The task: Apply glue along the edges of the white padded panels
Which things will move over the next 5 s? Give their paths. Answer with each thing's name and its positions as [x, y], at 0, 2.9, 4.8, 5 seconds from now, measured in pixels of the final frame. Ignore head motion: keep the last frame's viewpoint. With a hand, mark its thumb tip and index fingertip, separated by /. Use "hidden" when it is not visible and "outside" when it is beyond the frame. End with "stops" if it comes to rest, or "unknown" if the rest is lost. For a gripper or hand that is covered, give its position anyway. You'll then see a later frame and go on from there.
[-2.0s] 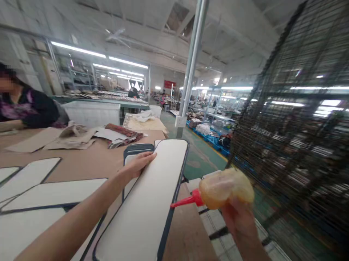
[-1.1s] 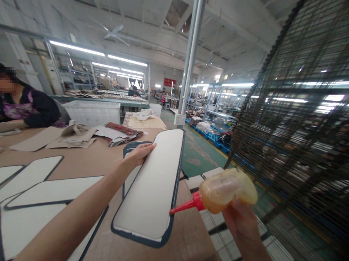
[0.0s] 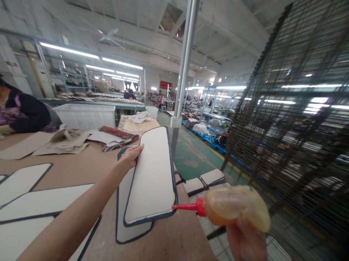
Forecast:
glue squeeze bottle with red nozzle: [233, 207] hidden [248, 184] [250, 186]
white padded panel with dark trim: [124, 197] [174, 182] [142, 209] [143, 209]
left hand: [147, 146]/[146, 146] [167, 170]/[173, 163] [143, 181]/[155, 176] [143, 181]/[155, 176]

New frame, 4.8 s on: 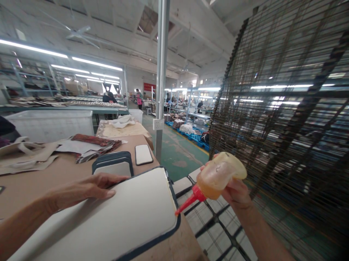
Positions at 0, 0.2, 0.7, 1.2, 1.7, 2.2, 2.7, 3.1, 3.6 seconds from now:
glue squeeze bottle with red nozzle: [218, 176] [219, 178] [223, 178] [224, 182] [219, 181] [209, 183] [203, 188] [200, 195] [200, 202]
white padded panel with dark trim: [112, 221] [112, 220] [120, 214] [134, 205] [139, 202] [139, 204] [133, 208] [131, 210] [136, 203]
left hand: [117, 190]/[134, 182] [117, 190]/[134, 182] [118, 190]/[134, 180] [127, 192]/[140, 182] [135, 189]/[145, 179] [136, 186]/[144, 176] [136, 181]/[143, 172] [137, 175]/[143, 169] [140, 168]/[144, 164]
right hand: [226, 177]/[216, 155] [227, 178]/[218, 156] [232, 181]/[225, 159] [228, 183]/[236, 172] [224, 180]/[231, 171] [214, 184]/[220, 173] [207, 188]/[213, 174] [204, 194]/[207, 183] [204, 202]/[207, 186]

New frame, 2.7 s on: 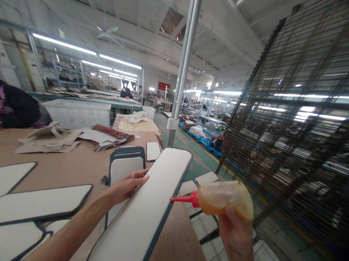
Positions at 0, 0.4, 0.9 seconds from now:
glue squeeze bottle with red nozzle: [222, 199] [221, 206] [220, 214]
left hand: [152, 178]/[157, 170] [153, 172]/[157, 167] [157, 166]/[159, 163]
right hand: [228, 200]/[234, 186] [227, 207]/[228, 195] [225, 215]/[227, 197]

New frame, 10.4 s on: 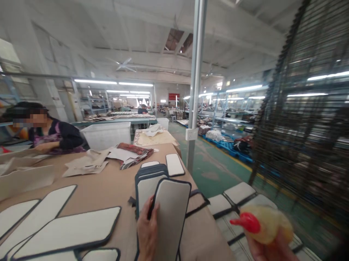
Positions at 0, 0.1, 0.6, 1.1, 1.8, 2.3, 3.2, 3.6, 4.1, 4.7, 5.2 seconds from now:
glue squeeze bottle with red nozzle: [264, 224] [273, 217] [328, 229] outside outside outside outside outside outside outside outside
white padded panel with dark trim: [170, 220] [179, 225] outside outside outside outside outside outside outside outside [159, 241]
left hand: [156, 206]/[154, 197] [169, 210]/[170, 198] outside outside outside outside unknown
right hand: [277, 220]/[265, 213] [289, 215]/[273, 206] outside/[307, 187] outside/[317, 202] unknown

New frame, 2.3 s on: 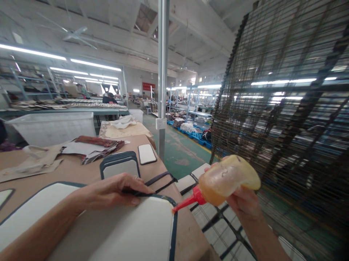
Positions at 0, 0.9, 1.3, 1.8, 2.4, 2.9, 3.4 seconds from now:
glue squeeze bottle with red nozzle: [226, 181] [224, 191] [225, 194] [223, 191] [218, 189] [212, 185] [201, 182]
white padded panel with dark trim: [98, 228] [104, 231] [106, 232] [109, 226] [111, 219] [124, 206] [126, 203]
right hand: [233, 184]/[224, 160] [229, 195]/[217, 172] [230, 196]/[216, 172] [228, 195]/[220, 170] [222, 193]/[222, 170] [215, 186]/[223, 173] [205, 182]/[212, 169]

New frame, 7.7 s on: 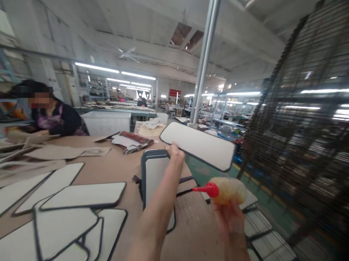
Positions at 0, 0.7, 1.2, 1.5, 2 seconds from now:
glue squeeze bottle with red nozzle: [225, 191] [244, 173] [221, 183] [217, 188] [269, 173]
white padded panel with dark trim: [197, 146] [218, 152] [201, 159] [185, 168] hidden
left hand: [178, 137]/[178, 137] [192, 153]/[195, 156] [201, 149]/[201, 142] [203, 153]/[205, 151] unknown
right hand: [239, 190]/[233, 183] [250, 172]/[246, 167] [233, 184]/[226, 179] [229, 191]/[221, 186] [282, 173]/[275, 168]

